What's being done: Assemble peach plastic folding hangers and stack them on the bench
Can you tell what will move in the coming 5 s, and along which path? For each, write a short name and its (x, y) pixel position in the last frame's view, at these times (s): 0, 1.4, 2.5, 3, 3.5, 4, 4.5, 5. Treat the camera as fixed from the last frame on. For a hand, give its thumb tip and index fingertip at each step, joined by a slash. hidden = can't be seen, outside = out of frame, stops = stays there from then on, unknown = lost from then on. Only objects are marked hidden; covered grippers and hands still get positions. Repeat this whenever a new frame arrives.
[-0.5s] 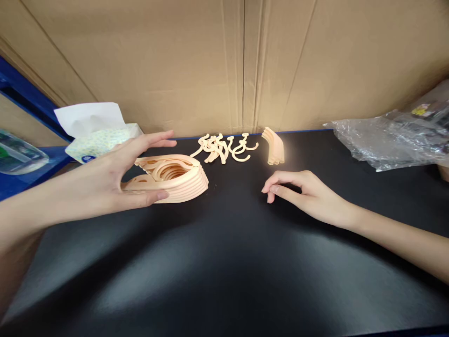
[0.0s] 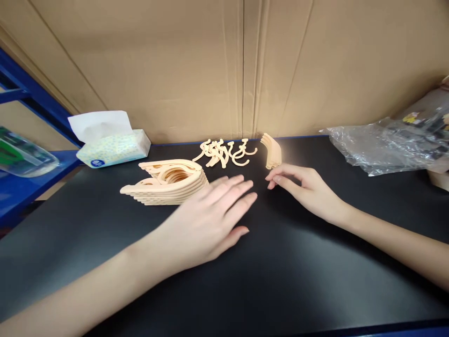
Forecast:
peach plastic hanger arm: hidden hidden hidden hidden (274, 188) (267, 224) (266, 237) (266, 244)
peach plastic hanger arm: hidden hidden hidden hidden (268, 179) (266, 217) (266, 229) (265, 235)
left hand: (245, 223)/(253, 195) (255, 220)/(253, 193) (255, 220)/(253, 193) (255, 220)/(254, 193) (256, 213)/(249, 170) (257, 224)/(249, 220) (256, 243)/(249, 232) (259, 258)/(249, 238)
right hand: (274, 177)/(268, 182) (274, 147)/(278, 140) (273, 142)/(280, 140) (270, 147)/(278, 141) (272, 189)/(261, 172) (273, 223)/(264, 217) (270, 235)/(271, 233) (269, 245)/(269, 238)

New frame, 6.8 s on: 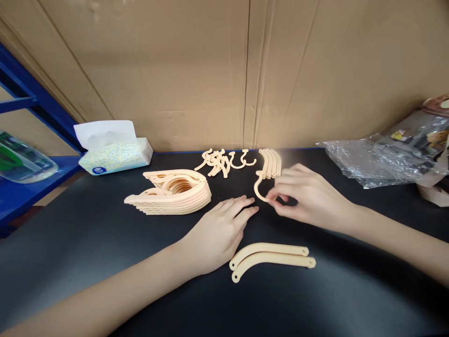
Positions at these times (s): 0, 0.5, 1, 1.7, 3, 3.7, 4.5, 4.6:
peach plastic hanger hook: (257, 190) (280, 216) (280, 217) stops
small peach plastic hanger clip: (201, 165) (201, 165) (201, 165) (201, 165) (193, 162) (204, 145) (248, 235) (243, 232)
small peach plastic hanger clip: hidden hidden hidden hidden (210, 160) (221, 120) (259, 197) (259, 197)
right hand: (272, 196)/(274, 205) (300, 226)/(296, 232) (299, 230)/(295, 231) (295, 205)/(291, 208) (292, 211)/(285, 216) (293, 212)/(284, 215) (257, 203)/(260, 199) (259, 202)/(260, 200)

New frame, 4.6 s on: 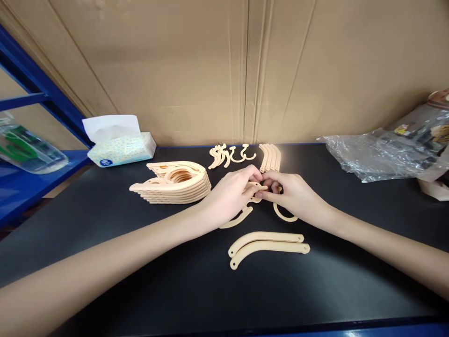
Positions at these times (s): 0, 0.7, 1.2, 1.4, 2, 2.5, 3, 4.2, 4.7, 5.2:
small peach plastic hanger clip: (238, 219) (238, 219) (240, 216) (241, 215) (242, 215) (244, 209) (251, 199) stops
small peach plastic hanger clip: (256, 188) (248, 200) (244, 195) (245, 201) (243, 204) (246, 200) (248, 195) stops
left hand: (258, 187)/(264, 185) (233, 209)/(244, 204) (229, 204)/(240, 201) (231, 204)/(239, 205) (232, 207)/(239, 208) (238, 215)/(247, 209) (236, 215)/(246, 208) (251, 219)/(250, 192) (259, 265)/(251, 252) (257, 269)/(260, 251)
right hand: (257, 193)/(257, 191) (259, 207)/(255, 194) (259, 209)/(263, 209) (259, 208)/(265, 206) (258, 207)/(264, 207) (260, 203)/(264, 206) (271, 189)/(275, 192) (286, 199)/(269, 195) (289, 199)/(274, 198) (283, 195)/(280, 196)

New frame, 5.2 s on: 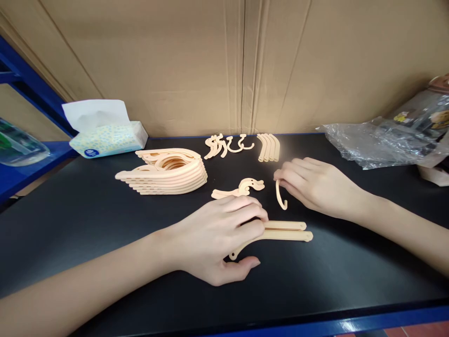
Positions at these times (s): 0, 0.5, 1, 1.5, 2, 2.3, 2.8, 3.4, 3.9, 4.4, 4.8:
peach plastic hanger arm: (270, 235) (277, 234) (241, 208) (247, 199) (256, 203) (257, 205) (256, 204) (255, 204) (258, 206) (245, 208) (243, 205)
peach plastic hanger hook: (279, 194) (281, 172) (278, 174) (278, 175) (279, 175) (278, 177) (278, 177) (276, 176) (277, 177) (279, 181) (281, 181)
left hand: (258, 258)/(260, 240) (260, 229)/(253, 226) (242, 177)/(244, 186) (244, 201)/(241, 208) (255, 209)/(255, 203) (256, 211)/(261, 202) (255, 211)/(253, 204) (255, 211)/(253, 203) (257, 214)/(257, 206) (256, 210)/(252, 211) (252, 208)/(250, 212)
right hand: (284, 181)/(280, 183) (275, 182)/(279, 189) (274, 184)/(275, 191) (274, 189)/(274, 184) (277, 188)/(274, 172) (275, 190)/(272, 175) (272, 191)/(272, 178) (271, 190)/(264, 165) (273, 190)/(263, 166) (268, 203)/(279, 190) (267, 199)/(275, 192)

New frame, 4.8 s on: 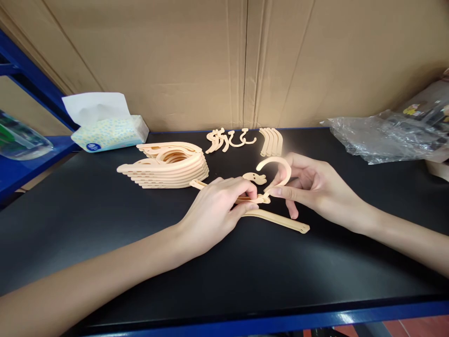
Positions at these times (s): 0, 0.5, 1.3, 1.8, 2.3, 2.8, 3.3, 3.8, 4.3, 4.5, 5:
peach plastic hanger arm: (244, 199) (245, 200) (241, 199) (238, 198) (245, 188) (244, 191) (240, 197) (240, 195) (240, 197) (241, 198) (247, 198)
peach plastic hanger hook: (284, 174) (282, 173) (278, 169) (277, 167) (278, 167) (278, 166) (277, 166) (277, 166) (278, 166) (278, 167) (274, 171)
left hand: (254, 202)/(251, 206) (251, 200)/(249, 206) (255, 202)/(247, 200) (250, 201)/(246, 195) (253, 195)/(252, 192) (249, 196)/(249, 194) (252, 203)/(252, 201) (252, 200)/(249, 200) (251, 200)/(246, 202) (252, 202)/(247, 201) (254, 203)/(261, 198)
right hand: (269, 193)/(278, 185) (268, 188)/(283, 185) (274, 179)/(264, 161) (275, 178)/(265, 158) (273, 176)/(266, 160) (274, 175)/(266, 159) (274, 175)/(263, 159) (273, 173)/(265, 163) (275, 173)/(267, 159) (275, 175)/(266, 158) (274, 180)/(261, 160)

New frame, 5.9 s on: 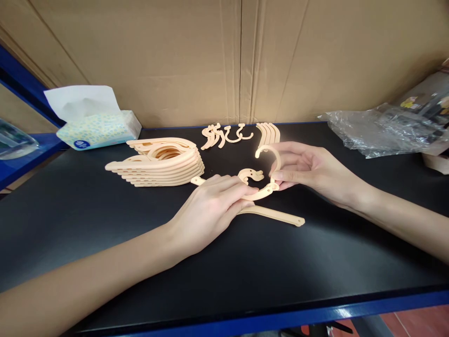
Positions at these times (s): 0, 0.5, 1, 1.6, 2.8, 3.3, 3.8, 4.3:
peach plastic hanger arm: (250, 197) (252, 198) (252, 198) (226, 199) (217, 217) (219, 222) (220, 223) (222, 227)
peach plastic hanger arm: (265, 212) (265, 212) (265, 212) (265, 212) (293, 200) (279, 201) (275, 207) (281, 213)
peach plastic hanger hook: (277, 162) (278, 163) (276, 166) (276, 168) (251, 170) (255, 174) (258, 176) (260, 177)
left hand: (249, 199)/(256, 198) (251, 200)/(257, 195) (249, 200)/(256, 198) (244, 202)/(253, 194) (249, 191)/(252, 194) (256, 193)/(258, 203) (258, 200)/(258, 206) (258, 203)/(258, 212)
right hand: (271, 175)/(264, 148) (271, 178)/(266, 148) (269, 178)/(263, 153) (269, 185)/(281, 164) (279, 214)/(300, 208) (267, 209)/(291, 203) (265, 211)/(293, 209) (267, 219)/(294, 217)

